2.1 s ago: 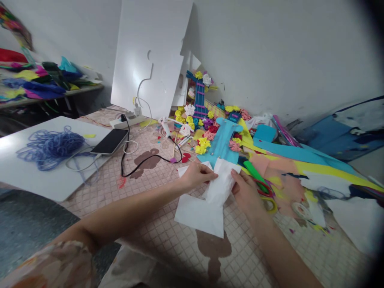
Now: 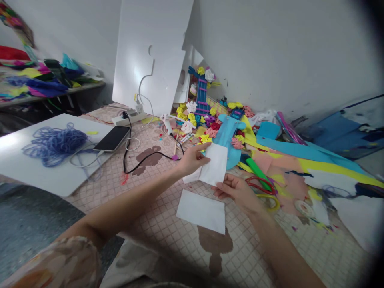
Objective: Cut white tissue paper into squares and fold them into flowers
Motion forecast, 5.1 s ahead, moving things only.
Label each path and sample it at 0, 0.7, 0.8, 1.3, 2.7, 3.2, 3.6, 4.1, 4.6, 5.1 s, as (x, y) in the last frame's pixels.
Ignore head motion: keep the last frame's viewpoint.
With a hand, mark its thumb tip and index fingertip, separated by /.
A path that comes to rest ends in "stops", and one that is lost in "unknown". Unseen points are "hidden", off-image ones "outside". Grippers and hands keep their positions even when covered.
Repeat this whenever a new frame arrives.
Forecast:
white tissue paper piece: (214, 165) (217, 168) (217, 168) (215, 163) (207, 153) (209, 144) (207, 141) (207, 137) (207, 138) (212, 141)
scissors with red and yellow handles: (259, 189) (259, 189) (259, 189) (259, 189) (250, 190) (246, 189) (241, 187) (231, 185) (228, 184) (234, 181)
left hand: (211, 161)/(211, 144) (212, 163)/(214, 147) (213, 164)/(214, 147) (211, 160)/(210, 144) (208, 156)/(207, 146) (207, 150)/(206, 137) (204, 143)/(203, 133) (202, 142)/(202, 130) (202, 141)/(202, 130) (208, 148)/(208, 133)
right hand: (217, 183)/(215, 180) (220, 179)/(220, 178) (224, 175)/(221, 176) (233, 170)/(234, 158) (245, 183)/(249, 181) unknown

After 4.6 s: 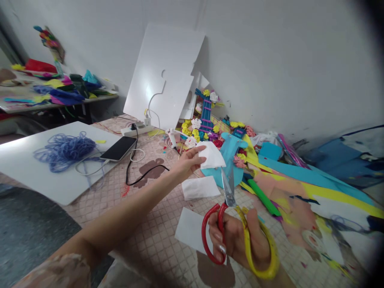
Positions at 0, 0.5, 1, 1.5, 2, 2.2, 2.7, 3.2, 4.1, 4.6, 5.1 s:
white tissue paper piece: (211, 156) (216, 159) (218, 160) (218, 160) (217, 159) (217, 159) (218, 160) (219, 159) (220, 161) (219, 161) (223, 168)
scissors with red and yellow handles: (233, 208) (238, 205) (237, 206) (237, 206) (237, 207) (237, 207) (236, 209) (239, 208) (239, 207) (238, 206) (241, 208)
left hand: (207, 159)/(206, 148) (212, 167)/(213, 152) (213, 170)/(215, 153) (212, 169)/(215, 151) (211, 168)/(214, 150) (211, 168)/(214, 150) (211, 169)/(215, 151) (211, 169)/(214, 151) (213, 174)/(218, 154) (211, 171)/(217, 152) (214, 178)/(222, 158)
right hand: (253, 208)/(219, 227) (257, 204)/(219, 218) (256, 206)/(218, 222) (257, 208)/(221, 225) (255, 208)/(225, 226) (256, 208)/(232, 233) (255, 211)/(223, 234) (261, 211)/(232, 235) (258, 209)/(232, 232) (257, 211)/(236, 234) (260, 207)/(233, 228)

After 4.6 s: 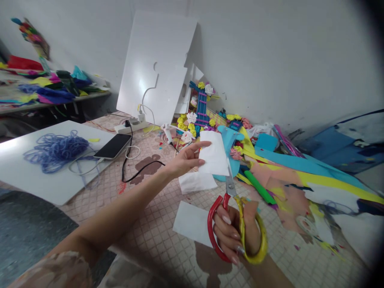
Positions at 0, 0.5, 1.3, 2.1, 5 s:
white tissue paper piece: (214, 154) (217, 160) (216, 160) (220, 164) (199, 176)
left hand: (206, 164)/(211, 145) (209, 171)/(216, 151) (208, 170)/(215, 150) (210, 175)/(219, 155) (206, 201)/(207, 198)
right hand: (252, 200)/(230, 223) (254, 197)/(227, 218) (257, 199)/(225, 219) (261, 198)/(229, 215) unknown

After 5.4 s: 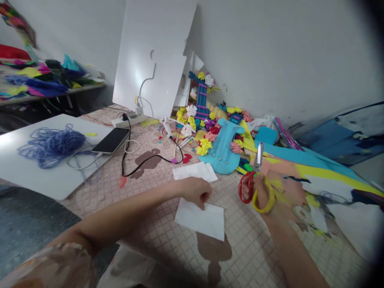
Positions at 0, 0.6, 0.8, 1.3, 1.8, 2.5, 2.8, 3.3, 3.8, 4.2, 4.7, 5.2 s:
white tissue paper piece: (200, 218) (204, 210) (204, 206) (208, 202) (211, 204) (220, 182) (217, 183) (221, 182) (218, 182) (219, 185) (217, 185) (219, 189)
scissors with red and yellow handles: (257, 176) (236, 185) (227, 195) (231, 193) (231, 192) (249, 180) (246, 181) (253, 180) (248, 181) stops
left hand: (203, 209)/(203, 202) (210, 204)/(211, 198) (213, 199)/(211, 195) (204, 191)/(203, 188) (209, 186)/(208, 184) (220, 176)/(217, 172) (214, 178)/(210, 172) (222, 178)/(213, 179) (220, 187)/(214, 177) (222, 185)/(212, 183) (218, 184)/(211, 179) (215, 188)/(220, 180)
right hand: (263, 174)/(246, 184) (224, 193)/(229, 192) (216, 202)/(221, 196) (220, 201)/(225, 195) (217, 200)/(224, 194) (231, 182)/(237, 182) (229, 183)/(234, 184) (233, 182)/(239, 183) (230, 183)/(237, 184) stops

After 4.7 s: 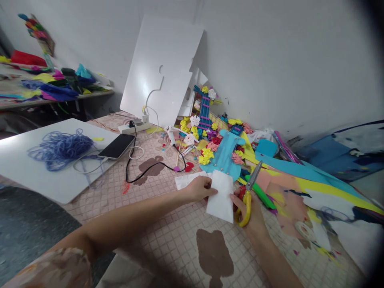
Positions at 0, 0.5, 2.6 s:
white tissue paper piece: (221, 196) (221, 200) (208, 219)
scissors with red and yellow handles: (247, 193) (247, 194) (241, 206)
light blue guitar-shaped craft: (225, 158) (225, 158) (272, 171)
left hand: (220, 195)/(213, 189) (217, 198)/(222, 191) (214, 209)/(213, 208)
right hand: (231, 195)/(237, 196) (233, 195)/(238, 196) (260, 138)/(253, 136)

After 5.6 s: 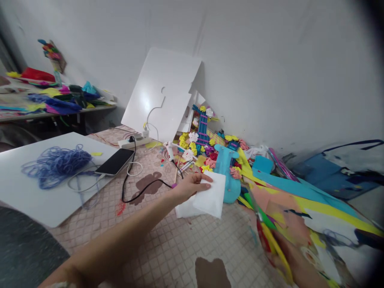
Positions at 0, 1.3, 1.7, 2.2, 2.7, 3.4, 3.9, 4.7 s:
white tissue paper piece: (210, 194) (209, 186) (206, 179) (206, 177) (208, 178) (211, 180) (212, 179) (214, 184)
scissors with red and yellow handles: hidden (248, 214) (224, 229) (222, 228) (224, 226) (230, 221) stops
left hand: (214, 188)/(212, 183) (210, 184)/(209, 177) (204, 176)/(204, 169) (203, 176)/(204, 168) (206, 178)/(205, 169) (210, 186)/(210, 170) (210, 186)/(210, 170) (211, 190)/(213, 171)

